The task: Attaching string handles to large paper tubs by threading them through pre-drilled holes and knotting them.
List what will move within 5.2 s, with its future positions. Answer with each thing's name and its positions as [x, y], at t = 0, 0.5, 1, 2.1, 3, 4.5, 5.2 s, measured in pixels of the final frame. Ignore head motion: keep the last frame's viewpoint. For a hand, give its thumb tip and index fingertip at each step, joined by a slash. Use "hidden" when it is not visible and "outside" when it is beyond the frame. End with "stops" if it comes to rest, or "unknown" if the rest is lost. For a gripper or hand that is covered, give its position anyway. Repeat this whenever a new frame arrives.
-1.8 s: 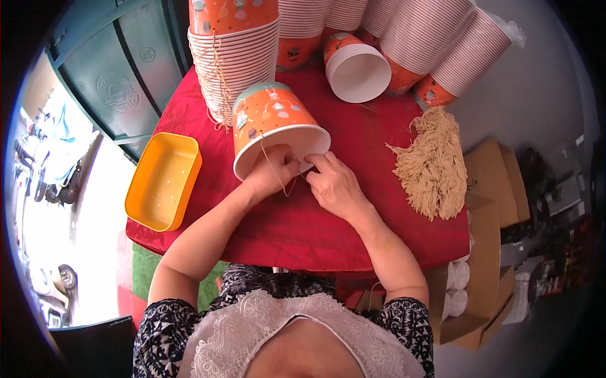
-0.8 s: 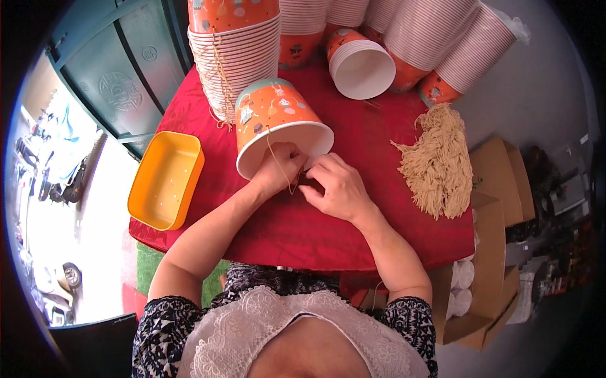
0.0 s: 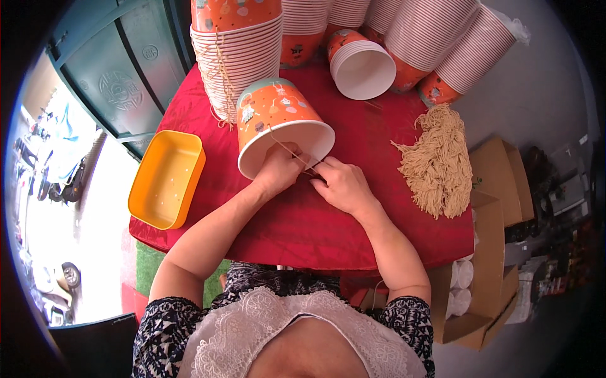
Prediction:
tan string handle: [303, 163] [300, 166] [302, 164] [297, 174] stops
left hand: [306, 156]/[301, 164] [305, 161]/[302, 164] [305, 172]/[307, 168] [309, 167]/[307, 166] [312, 156]/[311, 162] [306, 169]/[303, 169] [303, 167]/[303, 169]
right hand: [316, 182]/[320, 173] [316, 176]/[318, 173] [319, 172]/[322, 170] [321, 171]/[320, 167] [317, 165]/[319, 162] [315, 164]/[318, 164] [316, 169]/[318, 169]

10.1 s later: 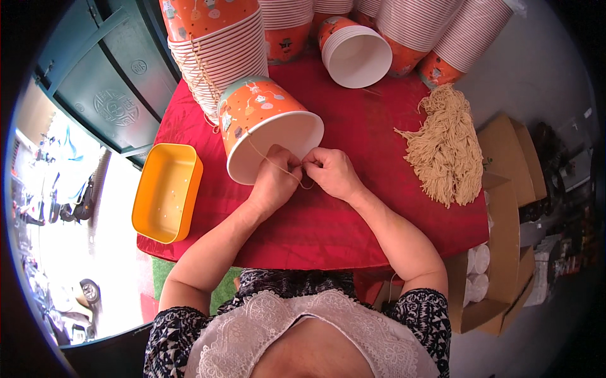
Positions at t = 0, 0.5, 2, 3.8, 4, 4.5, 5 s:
orange printed paper tub: [268, 124] [266, 123] [263, 122] [291, 145] [297, 133] [297, 138] [285, 132]
tan string handle: [291, 175] [290, 173] [282, 169] [311, 219] [311, 224] [358, 193] [352, 186]
left hand: [296, 169]/[294, 167] [293, 165]/[291, 165] [283, 161]/[280, 159] [219, 127]/[264, 124] [232, 128]/[278, 123] [239, 140]/[278, 123] [238, 144]/[264, 125]
right hand: [307, 164]/[305, 164] [307, 163]/[307, 162] [305, 179]/[310, 183] [362, 141]/[368, 143] [367, 168]/[371, 160] [272, 206]/[278, 201] [275, 203]/[286, 214]

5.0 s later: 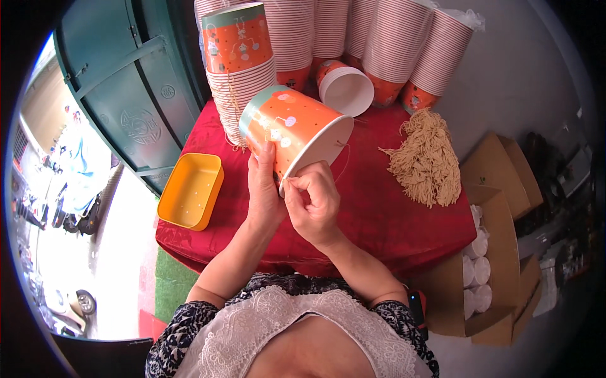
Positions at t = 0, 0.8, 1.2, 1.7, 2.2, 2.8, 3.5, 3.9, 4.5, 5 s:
orange printed paper tub: [295, 135] [288, 140] [290, 141] [287, 139] [279, 138] [287, 135] [281, 142] [265, 143] [144, 65] [160, 28]
tan string handle: [341, 171] [312, 197] [310, 194] [301, 196] [305, 204] [285, 193] [268, 182] [221, 156] [164, 122] [183, 69]
left hand: [263, 143]/[280, 135] [260, 156]/[259, 140] [259, 156]/[260, 140] [238, 142]/[263, 135] [247, 144]/[262, 136] [274, 153]/[246, 138] [250, 147]/[247, 137] [246, 152]/[229, 139] [141, 67]/[111, 79] [157, 21]/[135, 41]
right hand: [287, 181]/[295, 186] [338, 147]/[334, 149] [336, 146]/[336, 154] [341, 159]/[342, 162] [347, 161]/[350, 151] [284, 196]/[289, 191] [286, 188]/[292, 195] [287, 192]/[282, 192] [319, 160]/[310, 163] [311, 177]/[313, 182]

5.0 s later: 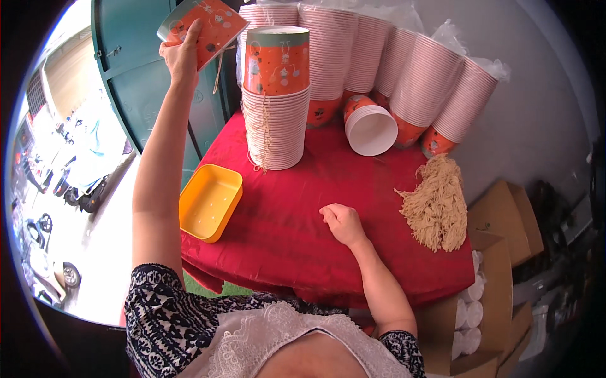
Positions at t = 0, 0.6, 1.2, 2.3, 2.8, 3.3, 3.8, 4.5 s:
orange printed paper tub: [201, 30] [254, 18] [276, 26] [278, 50] [279, 53] [278, 55] [278, 57] [275, 59]
tan string handle: [217, 77] [242, 68] [269, 62] [266, 88] [266, 92] [266, 94] [267, 96] hidden
left hand: [200, 22]/[174, 36] [244, 13]/[226, 11] [269, 23]/[261, 18] [273, 46]/[262, 32] [274, 51]/[261, 32] [275, 54]/[260, 35] [274, 56]/[260, 37] [262, 18]/[255, 2]

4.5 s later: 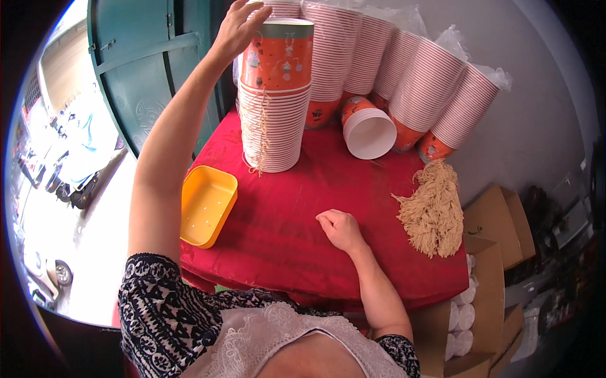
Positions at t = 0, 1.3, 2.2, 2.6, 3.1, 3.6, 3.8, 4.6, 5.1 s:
orange printed paper tub: [370, 135] [370, 135] [370, 135] [366, 134] [362, 134] [363, 141] [351, 142] [326, 163] [317, 178]
left hand: [267, 12]/outside [326, 29]/[315, 22] [357, 123]/[354, 116] [346, 120]/[346, 115] [338, 124]/[341, 117] [331, 138]/[336, 129] [318, 147]/[326, 139] [288, 150]/[294, 155] [281, 162]/[285, 167]
right hand: [321, 218]/[320, 217] [322, 218]/[321, 218] [314, 218]/[313, 220] [315, 217]/[315, 218] [313, 217]/[313, 217] [315, 216]/[314, 216] [315, 215]/[314, 215] [319, 228]/[319, 226] [401, 244]/[402, 244]

